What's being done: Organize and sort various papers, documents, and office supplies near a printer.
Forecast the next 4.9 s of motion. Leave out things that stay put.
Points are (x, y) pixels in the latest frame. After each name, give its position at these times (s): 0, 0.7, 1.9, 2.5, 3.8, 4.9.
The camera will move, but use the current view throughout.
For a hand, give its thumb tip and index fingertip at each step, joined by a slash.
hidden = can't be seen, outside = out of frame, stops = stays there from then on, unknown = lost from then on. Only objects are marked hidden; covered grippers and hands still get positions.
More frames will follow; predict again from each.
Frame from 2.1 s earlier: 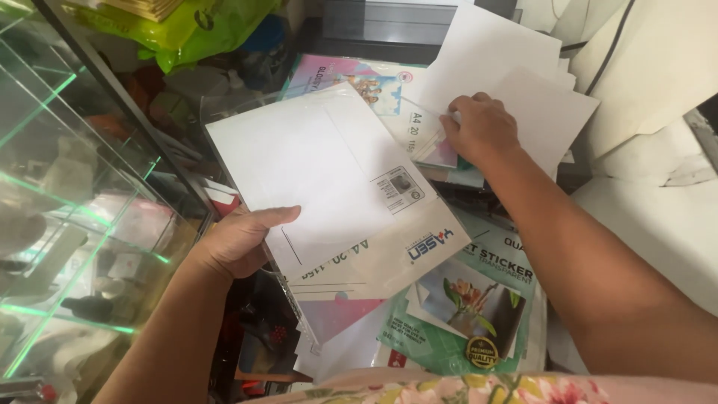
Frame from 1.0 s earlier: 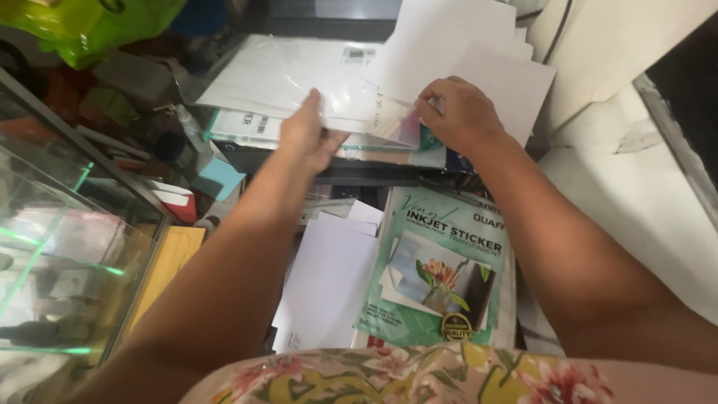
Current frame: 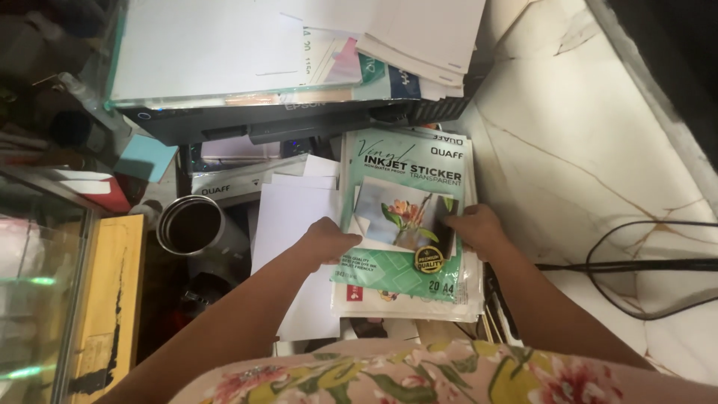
green Quaff inkjet sticker packs: (404, 215) (400, 216) (341, 225) (342, 232) (176, 107) (191, 97)
stack of loose white sheets: (409, 34) (409, 34) (409, 34) (409, 34) (409, 34) outside
left hand: (359, 239)/(339, 250) (354, 236)/(337, 226) (282, 236)/(290, 228) (275, 228)/(276, 213) (154, 120)/(189, 100) (165, 127)/(180, 121)
right hand: (447, 218)/(461, 214) (449, 207)/(449, 209) (442, 197)/(446, 184) (426, 217)/(425, 222) (329, 89)/(309, 82) (399, 9)/outside

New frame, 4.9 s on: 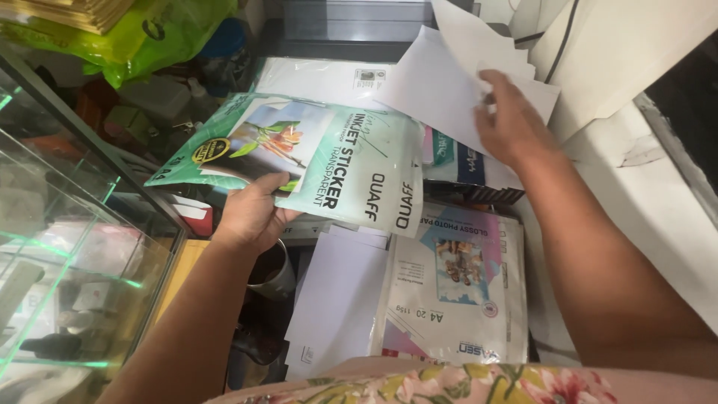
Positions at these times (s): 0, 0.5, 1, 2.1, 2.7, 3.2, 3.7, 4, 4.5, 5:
green Quaff inkjet sticker packs: (309, 155) (310, 157) (335, 115) (353, 115) stops
pink and blue glossy photo paper pack: (454, 286) (454, 286) (454, 286) (454, 286) (466, 277) (470, 272) (460, 270) (444, 285) (310, 349) (188, 356)
stack of loose white sheets: (482, 81) (478, 71) (492, 79) (490, 127) (504, 157) stops
left hand: (284, 173)/(291, 169) (291, 174)/(300, 171) (335, 126)/(336, 127) (383, 220)/(387, 230) (423, 280)/(419, 283) (423, 272)/(413, 275) (412, 262)/(416, 246) (389, 267)/(399, 272) (267, 278)/(287, 270) (135, 302)/(174, 257)
right hand: (477, 111)/(485, 79) (446, 127)/(449, 103) (489, 97)/(492, 78) (506, 154)/(509, 146) (500, 298)/(525, 295) (497, 292)/(508, 304) (495, 291)/(489, 299) (489, 298)/(496, 286) (421, 266)/(425, 286) (408, 219)/(397, 233)

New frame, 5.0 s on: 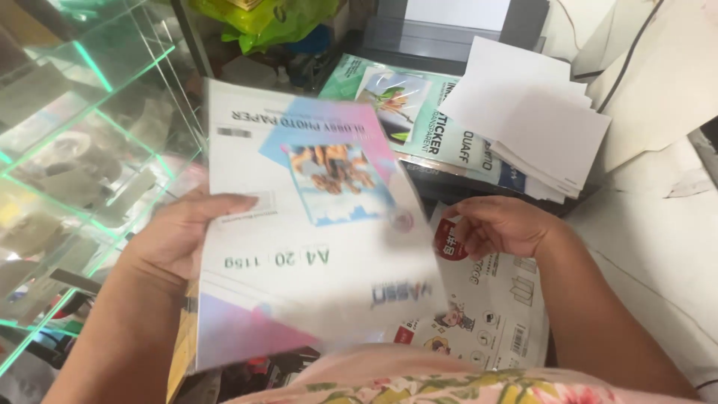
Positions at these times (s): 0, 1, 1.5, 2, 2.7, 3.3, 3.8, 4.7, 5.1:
green Quaff inkjet sticker packs: (421, 114) (421, 114) (421, 114) (501, 159) (448, 182) (435, 191) (456, 199) (479, 283) (559, 316)
pink and blue glossy photo paper pack: (320, 224) (380, 122) (409, 111) (409, 102) (379, 116) (373, 117) (383, 129) (408, 162) (467, 204)
stack of loose white sheets: (527, 114) (564, 96) (571, 99) (572, 93) (557, 111) stops
dark blue Yasen paper pack: (512, 177) (512, 177) (512, 177) (502, 183) (488, 192) (468, 208) (493, 214) (520, 278) (607, 323)
left hand: (256, 205)/(281, 185) (355, 132)/(339, 123) (410, 147)/(410, 155) (406, 120)/(412, 126) (354, 127)/(362, 129) (352, 129)/(359, 133) (360, 147)/(365, 146) (399, 188)/(399, 167) (437, 234)/(439, 211)
right hand: (463, 205)/(448, 218) (501, 136)/(521, 107) (510, 125)/(524, 120) (523, 147)/(523, 145) (513, 152)/(507, 143) (502, 168)/(497, 171) (512, 178)/(469, 179) (502, 215)/(475, 212) (566, 244)/(543, 227)

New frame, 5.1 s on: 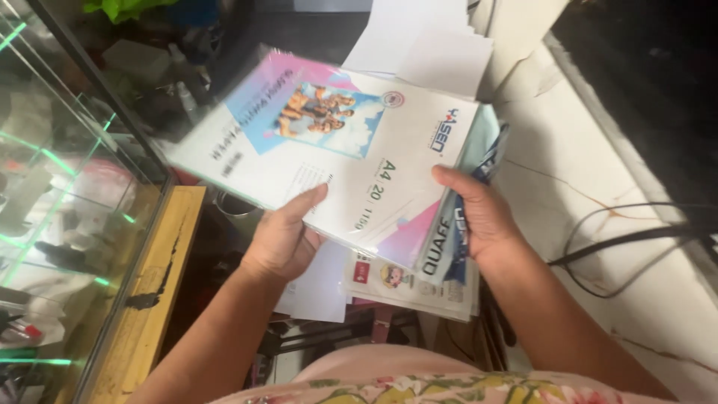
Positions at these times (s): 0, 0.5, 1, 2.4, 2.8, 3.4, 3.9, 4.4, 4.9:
green Quaff inkjet sticker packs: (443, 238) (553, 239) (562, 207) (505, 302) (504, 304) (524, 293) (537, 271) (567, 191) (571, 162)
pink and blue glossy photo paper pack: (337, 151) (445, 179) (457, 168) (418, 247) (414, 247) (431, 235) (440, 209) (444, 192) (443, 182)
dark blue Yasen paper pack: (462, 230) (598, 108) (556, 78) (525, 268) (522, 268) (536, 252) (559, 200) (577, 189) (575, 185)
left hand: (321, 188)/(327, 166) (417, 229)/(433, 224) (439, 223)/(464, 235) (357, 225)/(331, 227) (371, 227)/(351, 226) (379, 211)/(373, 209) (380, 194)/(370, 188) (376, 187)/(367, 170) (378, 181)/(367, 161)
right hand: (439, 172)/(426, 162) (530, 168)/(531, 139) (506, 143)/(517, 127) (489, 256)/(483, 259) (488, 256)/(481, 262) (499, 246)/(495, 247) (507, 215)/(508, 214) (518, 199)/(517, 181) (518, 190)/(519, 173)

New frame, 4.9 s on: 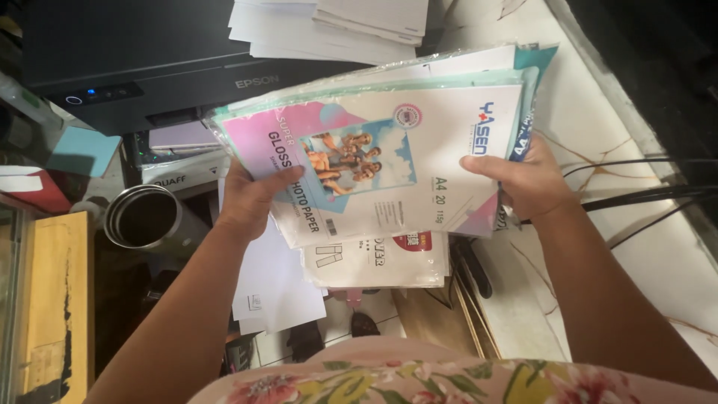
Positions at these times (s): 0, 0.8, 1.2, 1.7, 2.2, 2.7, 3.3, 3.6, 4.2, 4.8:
green Quaff inkjet sticker packs: (521, 112) (370, 121) (373, 148) (379, 155) (336, 67) outside hidden hidden hidden hidden
pink and blue glossy photo paper pack: (379, 163) (359, 165) (369, 184) (369, 192) (337, 171) (167, 59) outside hidden hidden hidden
dark blue Yasen paper pack: (525, 137) (522, 139) (509, 153) (511, 158) (487, 120) (446, 117) (352, 111) outside outside outside
left hand: (298, 174)/(279, 147) (283, 168)/(271, 141) (299, 181)/(291, 157) (302, 185)/(296, 158) (241, 135)/(234, 114) unknown
right hand: (469, 162)/(467, 139) (448, 174)/(451, 154) (442, 187)/(444, 164) (438, 196)/(437, 171) (425, 163)/(424, 145) (384, 86)/(359, 91) outside outside outside unknown

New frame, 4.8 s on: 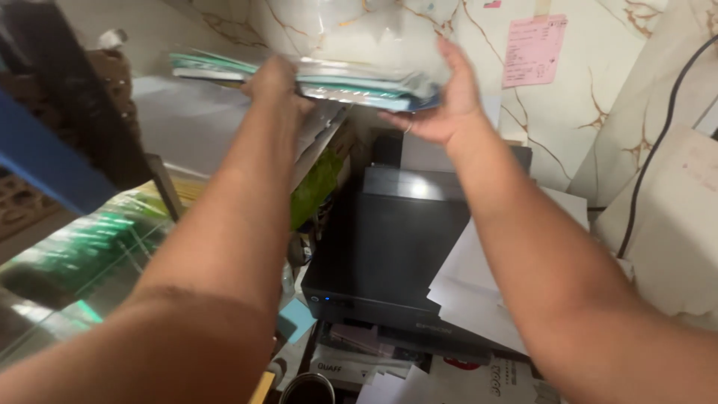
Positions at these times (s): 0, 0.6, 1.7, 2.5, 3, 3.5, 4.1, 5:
green Quaff inkjet sticker packs: (314, 82) (294, 73) (271, 84) (270, 87) hidden hidden hidden hidden
pink and blue glossy photo paper pack: (314, 70) (294, 63) (288, 68) (283, 71) hidden hidden hidden hidden
dark blue Yasen paper pack: (415, 103) (340, 87) hidden hidden hidden hidden hidden hidden
white cartoon book cover packs: (482, 379) (482, 379) (482, 379) (482, 379) (482, 379) outside outside outside
left hand: (289, 61)/(272, 67) (281, 57)/(282, 54) (330, 146)/(322, 137) (328, 144)/(317, 129) (499, 285)/(497, 247) outside/(452, 398) outside outside
right hand: (434, 37)/(395, 61) (340, 66)/(339, 67) (324, 73)/(339, 78) (327, 101)/(352, 73) (511, 361)/(487, 349) outside outside outside

